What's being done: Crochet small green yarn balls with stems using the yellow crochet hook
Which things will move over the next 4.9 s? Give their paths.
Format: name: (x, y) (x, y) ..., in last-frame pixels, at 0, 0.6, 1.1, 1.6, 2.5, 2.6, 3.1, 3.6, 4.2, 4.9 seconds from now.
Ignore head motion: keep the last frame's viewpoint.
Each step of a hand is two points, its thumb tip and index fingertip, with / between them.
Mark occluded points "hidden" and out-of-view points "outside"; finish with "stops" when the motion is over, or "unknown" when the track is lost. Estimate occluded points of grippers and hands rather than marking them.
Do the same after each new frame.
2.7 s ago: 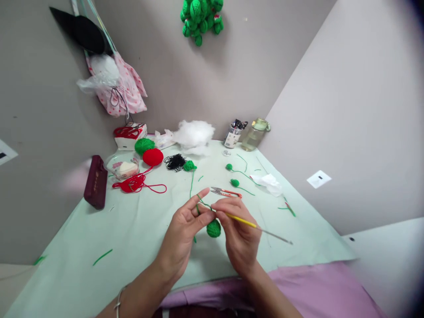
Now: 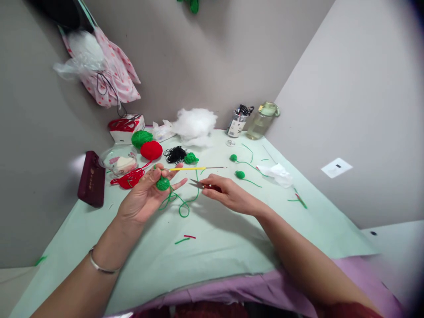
yellow crochet hook: (187, 169) (190, 167) (229, 166) (208, 180) (221, 175) (220, 173) (231, 164) (214, 176) (205, 196) (208, 181)
small green crocheted ball with stem: (163, 184) (166, 183) (184, 205) (178, 194) (191, 193) (190, 193) (202, 182) (219, 166) stops
red-handled thread snips: (204, 185) (192, 210) (207, 216) (207, 216) (207, 216) (207, 216) (207, 216) (207, 216) (206, 218) hidden
left hand: (164, 166)/(159, 168) (168, 166)/(162, 168) (198, 191)/(197, 187) (194, 190)/(195, 191) (197, 191)/(198, 187) (196, 192)/(196, 187) (193, 187)/(196, 185) (181, 182)/(180, 180) (177, 180)/(172, 182) (186, 186)/(182, 190)
right hand: (202, 190)/(197, 191) (191, 214)/(187, 204) (225, 166)/(213, 158) (195, 184)/(195, 195) (207, 174)/(205, 184) (207, 175)/(205, 185) (220, 164)/(215, 171) (211, 178)/(206, 177) (200, 209)/(200, 201) (198, 182)/(201, 194)

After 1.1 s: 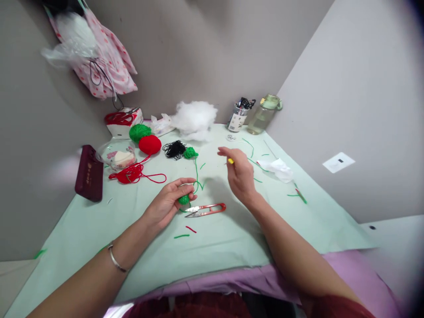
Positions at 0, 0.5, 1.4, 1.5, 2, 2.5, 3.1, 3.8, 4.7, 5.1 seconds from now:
yellow crochet hook: (230, 161) (208, 175) (221, 169) (221, 168) (232, 159) (214, 171) (204, 191) (208, 176) (245, 160) (226, 166)
small green crocheted ball with stem: (184, 200) (177, 189) (190, 187) (190, 187) (201, 176) (217, 160) stops
red-handled thread snips: (206, 210) (206, 210) (206, 210) (206, 210) (206, 210) (206, 210) (205, 213) hidden (212, 182) (212, 182)
left hand: (197, 186)/(196, 182) (194, 185)/(194, 186) (196, 186)/(197, 182) (196, 187)/(196, 182) (192, 181)/(195, 180) (180, 177)/(179, 174) (176, 174)/(171, 177) (185, 181)/(182, 185) (173, 180)/(175, 179) (190, 231)/(189, 233)
right hand: (226, 161)/(213, 153) (195, 179)/(195, 189) (206, 168)/(205, 179) (206, 169)/(205, 180) (221, 158)/(215, 166) (211, 173)/(206, 172) (200, 204)/(200, 196) (197, 176)/(201, 189) (231, 166)/(236, 170) (212, 172)/(213, 177)

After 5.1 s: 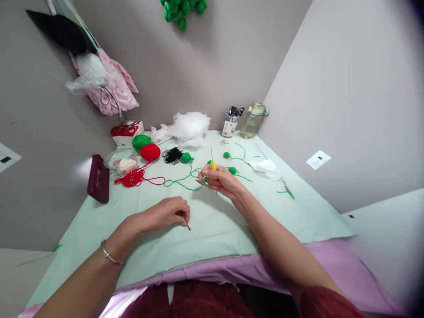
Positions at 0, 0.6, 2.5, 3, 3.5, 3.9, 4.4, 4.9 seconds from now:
yellow crochet hook: (213, 166) hidden (194, 193) (195, 193) (194, 192) (193, 191) (194, 191) (188, 183)
short red yarn scrap: (188, 226) hidden (247, 168) stops
pale piece of bread: (127, 164) (127, 164) (107, 160) (113, 162) (117, 163) (119, 164) (123, 166) (123, 166)
left hand: (185, 225)/(185, 227) (254, 156)/(263, 144) (184, 196)/(179, 205) (187, 196)/(176, 202) (183, 191)/(181, 202) (182, 190)/(176, 201) (183, 188)/(176, 202) (177, 176)/(175, 191)

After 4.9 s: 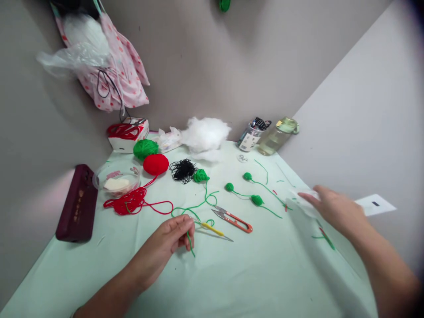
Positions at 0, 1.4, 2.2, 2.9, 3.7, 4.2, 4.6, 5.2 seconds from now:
yellow crochet hook: (212, 229) (246, 212) (234, 220) (240, 213) (248, 214) (249, 212) (244, 211) (244, 211)
left hand: (196, 216)/(190, 238) (218, 219)/(211, 223) (218, 222)/(209, 220) (217, 216)/(211, 227) (218, 218)/(211, 226) (216, 221)/(211, 228) (208, 214)/(203, 223) (212, 214)/(208, 229)
right hand: (297, 189)/(311, 199) (228, 204)/(226, 218) (211, 229)/(211, 230) (219, 215)/(224, 219) (225, 209)/(225, 214) (224, 209)/(219, 210) (227, 212)/(226, 216) (221, 211)/(219, 211)

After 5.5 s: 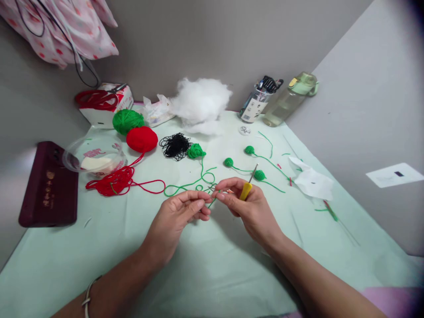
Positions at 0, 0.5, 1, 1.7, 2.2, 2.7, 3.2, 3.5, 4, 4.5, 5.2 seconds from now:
yellow crochet hook: (245, 192) (242, 196) (239, 193) (235, 191) (233, 193) (241, 199) (226, 198) (240, 188) (256, 179) (234, 191) (228, 203)
left hand: (209, 198)/(209, 198) (220, 207)/(212, 201) (212, 198)/(202, 195) (211, 198)/(202, 194) (205, 193)/(196, 191) (212, 199)/(210, 214) (205, 194)/(203, 197) (214, 203)/(212, 208) (201, 189)/(196, 193) (215, 207)/(214, 211) (208, 198)/(207, 204)
right hand: (214, 192)/(215, 190) (216, 191)/(213, 188) (214, 190)/(216, 199) (213, 193)/(218, 197) (212, 200)/(214, 203) (211, 202)/(213, 204) (209, 194)/(207, 217) (221, 185)/(220, 194) (237, 169)/(234, 178) (212, 192)/(217, 200) (204, 214)/(209, 223)

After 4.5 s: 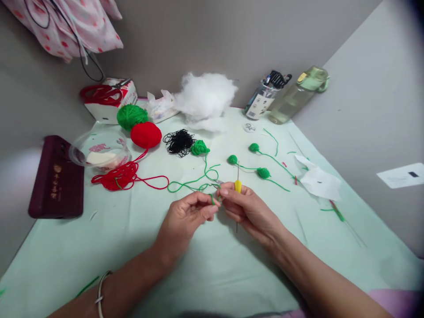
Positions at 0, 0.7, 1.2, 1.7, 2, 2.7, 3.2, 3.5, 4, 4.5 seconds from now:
yellow crochet hook: (238, 188) (231, 200) (238, 190) (239, 193) (242, 197) (254, 191) (257, 190) (256, 224) (260, 199) (244, 183)
left hand: (218, 203)/(217, 208) (211, 194)/(211, 200) (213, 197)/(210, 204) (217, 200)/(215, 205) (221, 200)/(219, 205) (214, 194)/(206, 196) (208, 189)/(198, 187) (209, 191)/(201, 189) (216, 195)/(208, 192) (218, 197)/(211, 193)
right hand: (216, 188)/(220, 196) (208, 210)/(212, 220) (215, 195)/(220, 197) (213, 200)/(216, 201) (211, 198)/(218, 201) (254, 163)/(236, 194) (229, 192)/(228, 191) (225, 206)/(212, 205) (240, 196)/(224, 200) (229, 186)/(222, 189)

